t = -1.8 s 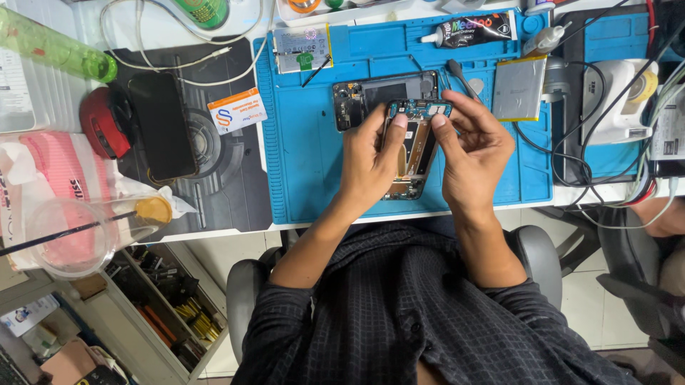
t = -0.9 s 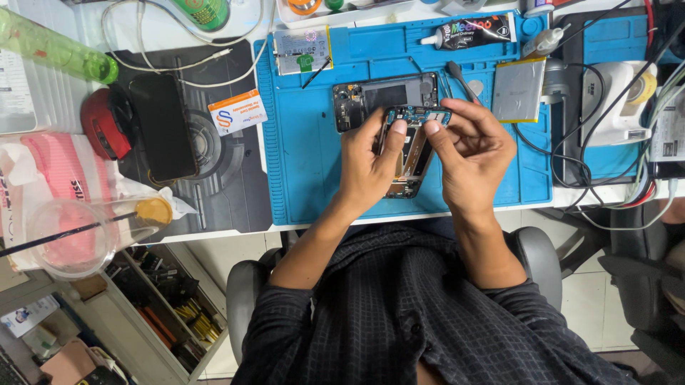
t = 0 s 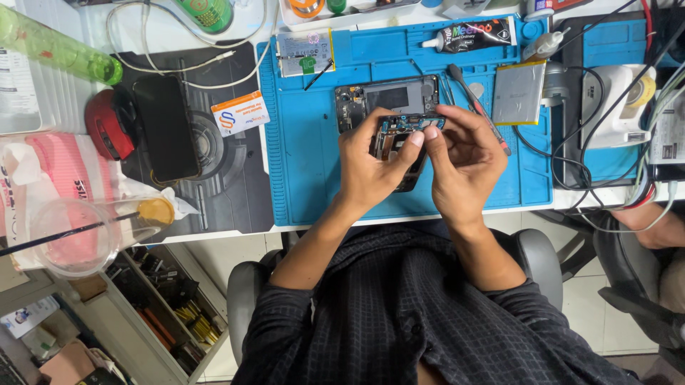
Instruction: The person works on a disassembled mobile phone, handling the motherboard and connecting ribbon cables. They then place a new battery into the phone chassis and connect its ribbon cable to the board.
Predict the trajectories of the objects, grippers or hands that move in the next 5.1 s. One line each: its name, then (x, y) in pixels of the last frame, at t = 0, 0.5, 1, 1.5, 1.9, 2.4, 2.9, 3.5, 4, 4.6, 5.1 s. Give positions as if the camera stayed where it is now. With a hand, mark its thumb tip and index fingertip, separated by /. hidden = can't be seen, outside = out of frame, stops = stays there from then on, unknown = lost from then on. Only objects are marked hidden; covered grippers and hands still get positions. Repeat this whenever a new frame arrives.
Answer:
open phone chassis with circuit boards and ribbon cables: (402, 155) (404, 156) (410, 159) (418, 168) (418, 167) (418, 166) (418, 167) (419, 168) (418, 169) (412, 170) (404, 163)
left hand: (421, 133)/(406, 127) (420, 137)/(409, 126) (420, 139)/(416, 122) (429, 145)/(427, 125) (431, 146)/(430, 121) (428, 144)/(428, 125) (428, 147)/(427, 127) (427, 148)/(424, 132) (429, 153)/(425, 135) (419, 138)/(419, 129) (414, 127)/(412, 125)
right hand: (428, 129)/(442, 106) (428, 134)/(442, 107) (432, 134)/(448, 106) (442, 136)/(453, 113) (436, 134)/(447, 115) (435, 139)/(445, 120) (433, 140)/(446, 121) (431, 141)/(442, 123) (431, 143)/(442, 126) (425, 133)/(435, 112) (429, 127)/(433, 105)

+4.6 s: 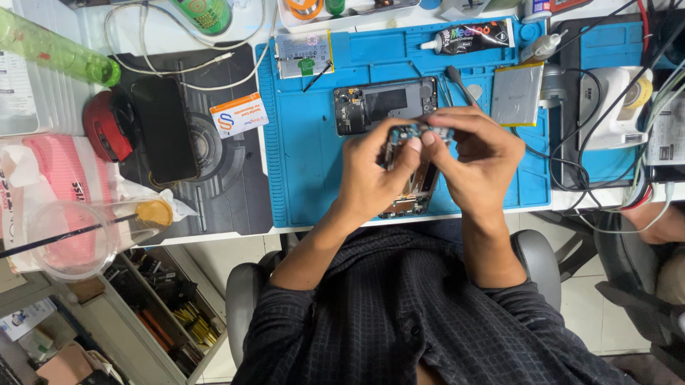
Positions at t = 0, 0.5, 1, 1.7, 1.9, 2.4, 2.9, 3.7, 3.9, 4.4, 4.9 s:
open phone chassis with circuit boards and ribbon cables: (413, 171) (405, 164) (403, 163) (400, 162) (400, 162) (416, 163) stops
left hand: (420, 140)/(419, 130) (414, 129)/(413, 127) (413, 125)/(412, 121) (417, 130)/(408, 124) (418, 132)/(409, 128) (410, 132)/(418, 124) (412, 135)/(422, 126) (410, 134)/(418, 135) (410, 137)/(423, 120) (396, 132)/(416, 119) (404, 130)/(418, 116)
right hand: (426, 134)/(436, 113) (430, 129)/(434, 107) (427, 128)/(439, 107) (423, 130)/(431, 100) (426, 132)/(439, 96) (439, 127)/(455, 98) (441, 133)/(457, 111) (436, 133)/(454, 105) (433, 128)/(445, 103) (433, 128)/(445, 100) (432, 134)/(446, 107)

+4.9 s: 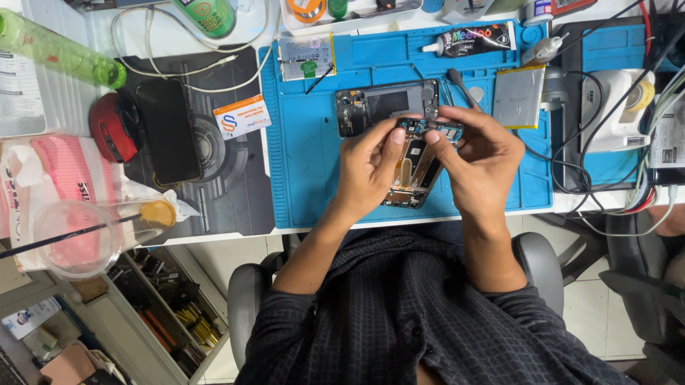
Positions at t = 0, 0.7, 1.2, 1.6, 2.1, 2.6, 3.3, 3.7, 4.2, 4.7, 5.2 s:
open phone chassis with circuit boards and ribbon cables: (417, 164) (421, 162) (420, 162) (419, 161) (419, 164) (416, 167) (412, 155) (404, 148) stops
left hand: (402, 130)/(416, 116) (404, 134)/(411, 109) (403, 136)/(408, 118) (403, 138)/(405, 113) (402, 141)/(403, 130) (399, 142)/(410, 127) (398, 125)/(401, 116) (387, 118)/(393, 109) (384, 119)/(390, 108) (380, 117)/(386, 109) (384, 121)/(388, 114)
right hand: (430, 134)/(445, 107) (429, 138)/(444, 114) (428, 142)/(443, 116) (426, 141)/(442, 117) (425, 146)/(441, 122) (430, 146)/(445, 124) (421, 121)/(428, 99) (418, 119)/(422, 90) (418, 117)/(424, 88) (414, 119)/(420, 92) (413, 118)/(417, 91)

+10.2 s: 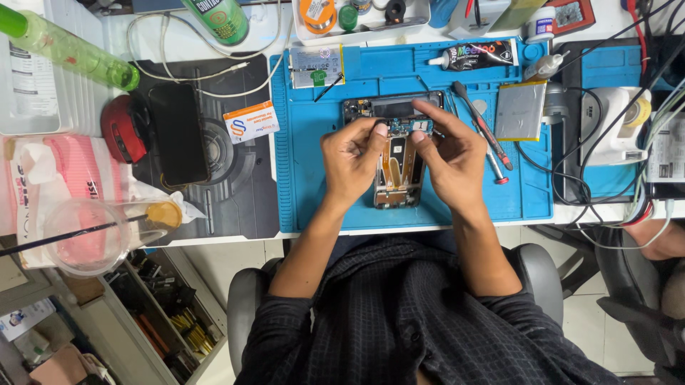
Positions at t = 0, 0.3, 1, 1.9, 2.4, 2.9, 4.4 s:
open phone chassis with circuit boards and ribbon cables: (401, 163) (402, 159) (389, 165) (393, 159) (399, 159) (404, 166) (391, 185)
left hand: (384, 128)/(389, 127) (393, 134)/(391, 125) (397, 131)/(383, 132) (391, 127)/(387, 119) (388, 129)/(393, 119) (391, 132)/(396, 122) (381, 174)/(381, 166)
right hand: (414, 135)/(418, 104) (417, 132)/(421, 107) (403, 140)/(407, 114) (409, 133)/(414, 110) (413, 131)/(420, 109) (418, 131)/(423, 115) (442, 180)/(442, 162)

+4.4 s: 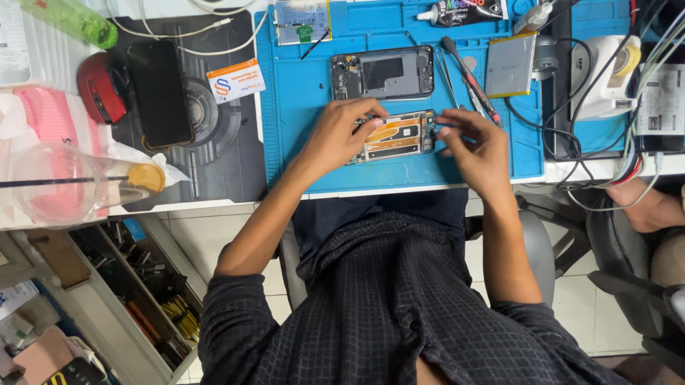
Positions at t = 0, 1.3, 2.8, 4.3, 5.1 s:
open phone chassis with circuit boards and ribbon cables: (392, 136) (391, 136) (393, 132) (393, 119) (393, 119)
silver battery with yellow edges: (511, 65) (519, 57) (399, 131) (424, 118) (402, 117)
left hand: (383, 122)/(382, 114) (376, 166)/(378, 117) (376, 115)/(380, 107) (410, 111)/(412, 97) (419, 110)/(414, 103)
right hand: (444, 132)/(444, 114) (530, 68)/(538, 62) (432, 139)/(421, 127) (428, 132)/(449, 100) (434, 99)/(428, 93)

